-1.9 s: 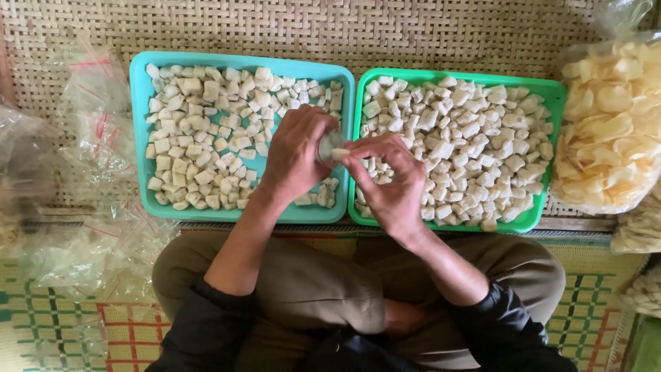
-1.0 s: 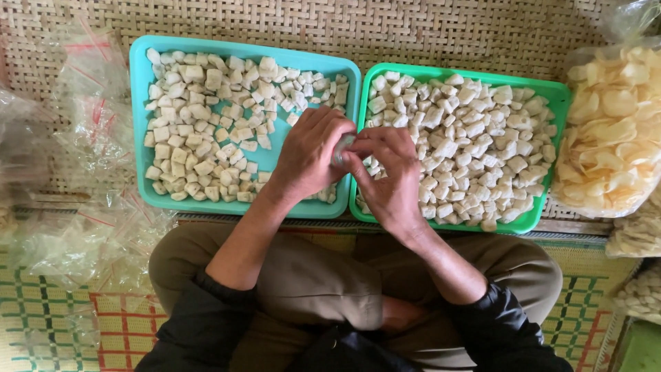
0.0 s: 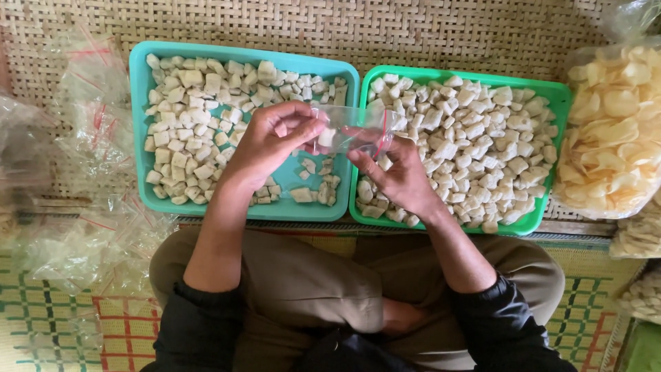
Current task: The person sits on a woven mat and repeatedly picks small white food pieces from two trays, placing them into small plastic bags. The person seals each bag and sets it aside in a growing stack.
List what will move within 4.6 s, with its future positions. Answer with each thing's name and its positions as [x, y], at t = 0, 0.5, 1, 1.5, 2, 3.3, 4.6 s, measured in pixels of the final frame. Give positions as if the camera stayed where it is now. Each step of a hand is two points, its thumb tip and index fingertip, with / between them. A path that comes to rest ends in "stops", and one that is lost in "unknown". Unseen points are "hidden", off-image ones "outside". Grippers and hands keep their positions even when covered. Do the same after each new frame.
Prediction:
small clear zip bag with red seal: [351, 128] [349, 139] [349, 141] [262, 68] [271, 68] [276, 71] [330, 98]
white food piece: [326, 137] [320, 141] [282, 116] [239, 87] [244, 86] [248, 86] hidden
white food piece: [302, 194] [302, 194] [302, 194] [302, 194] [302, 194] hidden [375, 117]
left hand: [323, 125]/[326, 125] [322, 124]/[325, 126] [330, 123]/[337, 118] [235, 61]/[245, 62] [238, 60]/[253, 63] [244, 62]/[257, 61] [315, 96]/[315, 92]
right hand: [351, 158]/[344, 136] [336, 172]/[328, 140] [331, 175]/[320, 136] [329, 157]/[328, 142] [329, 157]/[324, 146] [282, 183]/[275, 173] [372, 127]/[386, 112]

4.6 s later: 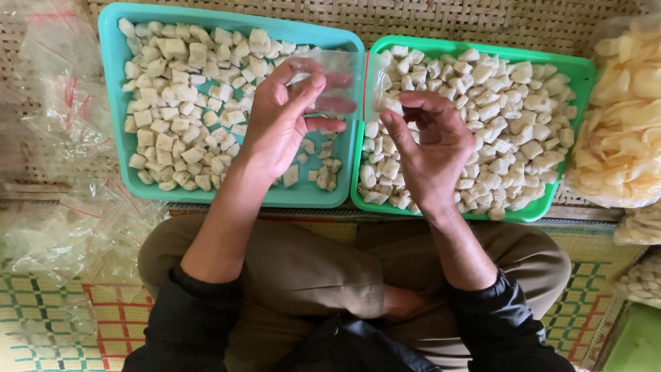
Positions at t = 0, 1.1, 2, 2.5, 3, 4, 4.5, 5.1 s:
small clear zip bag with red seal: [341, 84] [336, 109] [355, 111] [356, 124] [360, 110] [344, 120] [340, 132] [295, 84]
white food piece: [391, 106] hidden [346, 120] [349, 129] [356, 110] [321, 116] [320, 135] [271, 89]
left hand: [324, 82]/[323, 76] [350, 114]/[346, 82] [330, 100]/[358, 70] [331, 107]/[362, 86] [338, 111]/[360, 79] [344, 127]/[357, 80] [330, 101]/[368, 100] [271, 57]/[287, 72]
right hand: [387, 117]/[404, 100] [353, 133]/[334, 115] [390, 125]/[373, 128] [370, 138]/[359, 118] [361, 124]/[368, 100] [355, 139]/[352, 135] [351, 148]/[352, 150] [368, 131]/[359, 118]

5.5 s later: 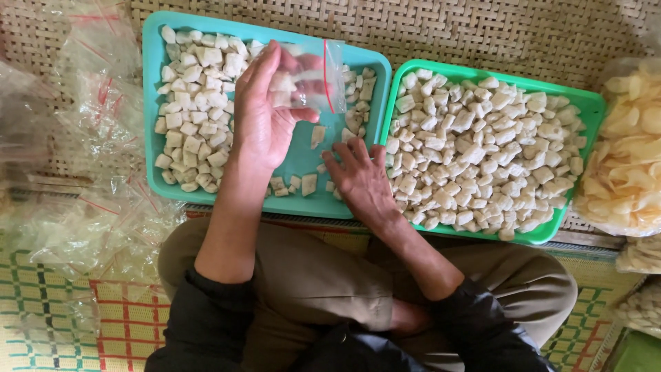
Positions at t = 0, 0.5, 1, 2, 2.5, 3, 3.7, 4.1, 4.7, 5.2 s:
small clear zip bag with red seal: [308, 76] [319, 91] [365, 110] [366, 122] [366, 122] [364, 127] [304, 58] [300, 55] [290, 47] [295, 50]
white food piece: hidden [338, 141] [403, 116] [372, 110] [361, 112] [347, 112] hidden hidden hidden hidden
left hand: [277, 51]/[294, 70] [289, 57]/[312, 64] [355, 89]/[356, 89] [383, 123]/[386, 97] [372, 128]/[378, 111] [367, 126]/[376, 109] [296, 58]/[292, 54] [293, 55]/[294, 54] [277, 49]/[280, 46] [287, 54]/[294, 52]
right hand: [346, 169]/[329, 152] [345, 147]/[343, 137] [400, 126]/[398, 119] [384, 130]/[384, 120] [379, 131]/[371, 117] [380, 135]/[370, 120] [379, 122]/[378, 105] [340, 92]/[335, 88] [333, 109]/[332, 99] [323, 88]/[319, 86]

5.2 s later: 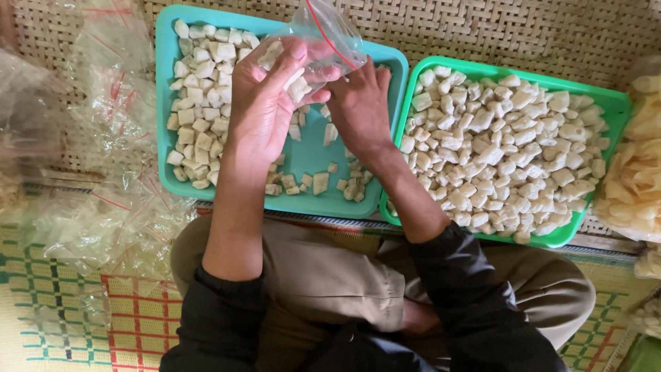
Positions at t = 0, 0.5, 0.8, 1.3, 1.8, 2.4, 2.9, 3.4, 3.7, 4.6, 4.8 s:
small clear zip bag with red seal: [313, 48] [372, 98] [376, 111] [374, 111] [376, 118] [341, 75] [318, 75] [347, 88] [378, 110] [395, 120] [395, 118]
white food piece: hidden [421, 103] [406, 115] [382, 123] [370, 133] [328, 97] [309, 96] [331, 109] [367, 127] hidden hidden
white food piece: hidden hidden hidden hidden hidden hidden hidden hidden [422, 114] [386, 121] hidden
left hand: [305, 52]/[311, 50] [374, 101]/[379, 88] [391, 119]/[388, 96] [388, 110]/[384, 101] [390, 110]/[387, 107] [323, 63]/[334, 55] [222, 31]/[315, 49] [307, 51]/[340, 65] [375, 101]/[385, 90] [380, 82]/[412, 94] [402, 122]/[409, 86]
right hand: [336, 85]/[332, 83] [436, 110]/[425, 97] [404, 117]/[406, 114] [380, 147]/[390, 112] [379, 151]/[386, 128] [390, 131]/[395, 114] [332, 111]/[331, 112] [376, 118]/[386, 96] [420, 128]/[434, 116] [384, 146]/[401, 115] [391, 145]/[397, 114]

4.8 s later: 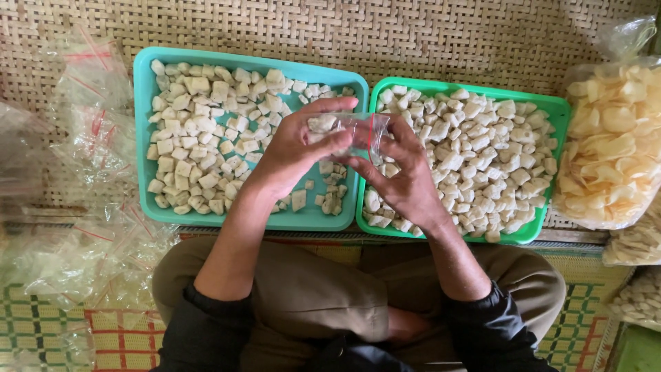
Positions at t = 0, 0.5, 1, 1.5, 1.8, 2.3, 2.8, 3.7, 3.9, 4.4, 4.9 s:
small clear zip bag with red seal: [348, 134] [288, 103] [267, 101] [288, 107] [333, 132] [342, 137] [342, 143] [348, 149] [346, 151] [349, 168] [340, 174]
white food piece: hidden hidden hidden [334, 115] [382, 125] [372, 130] hidden hidden hidden hidden hidden
left hand: [353, 137]/[359, 106] [266, 88]/[281, 79] [236, 77]/[254, 74] [252, 76]/[285, 82] [328, 111]/[339, 111] [356, 134]/[358, 118] [365, 164]/[358, 112] [368, 173]/[363, 119] [370, 175]/[362, 119] [356, 158]/[356, 142] [352, 154]/[356, 148]
right hand: [348, 158]/[348, 131] [340, 142]/[339, 127] [292, 108]/[291, 98] [332, 127]/[339, 117] [380, 139]/[390, 127] [375, 138]/[383, 130] [364, 156]/[371, 141] [373, 159]/[370, 137] [369, 152]/[370, 147] [371, 152]/[374, 140] [359, 162]/[363, 153]

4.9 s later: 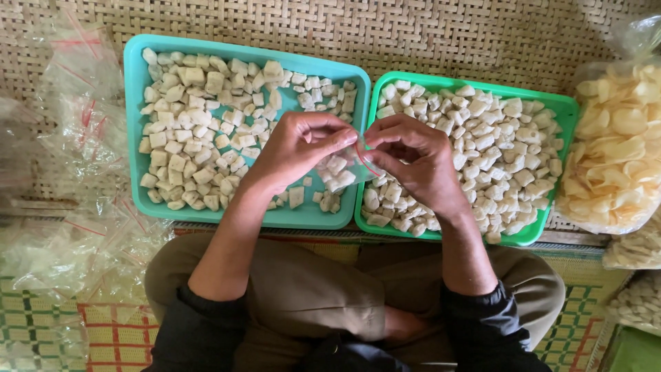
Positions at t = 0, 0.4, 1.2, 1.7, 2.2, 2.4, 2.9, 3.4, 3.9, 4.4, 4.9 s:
small clear zip bag with red seal: [345, 164] [341, 165] [343, 176] [347, 157] [340, 173] [340, 175] [345, 163] [343, 164] [345, 174] [349, 151] [287, 86]
left hand: [357, 144]/[362, 138] [356, 143]/[362, 141] [357, 146]/[359, 141] [346, 163]/[349, 132] [350, 156]/[355, 158] [354, 155]/[359, 159] [353, 178]/[361, 130] [351, 172]/[354, 122] [353, 161]/[357, 148] [364, 183]/[377, 138] [308, 103]/[286, 52]
right hand: [365, 153]/[369, 143] [370, 164]/[373, 143] [354, 179]/[350, 142] [365, 145]/[364, 132] [354, 160]/[354, 146] [347, 166]/[347, 154] [352, 154]/[353, 143] [352, 155]/[352, 148] [351, 157]/[349, 150] [369, 132]/[376, 102] [313, 178]/[312, 171]

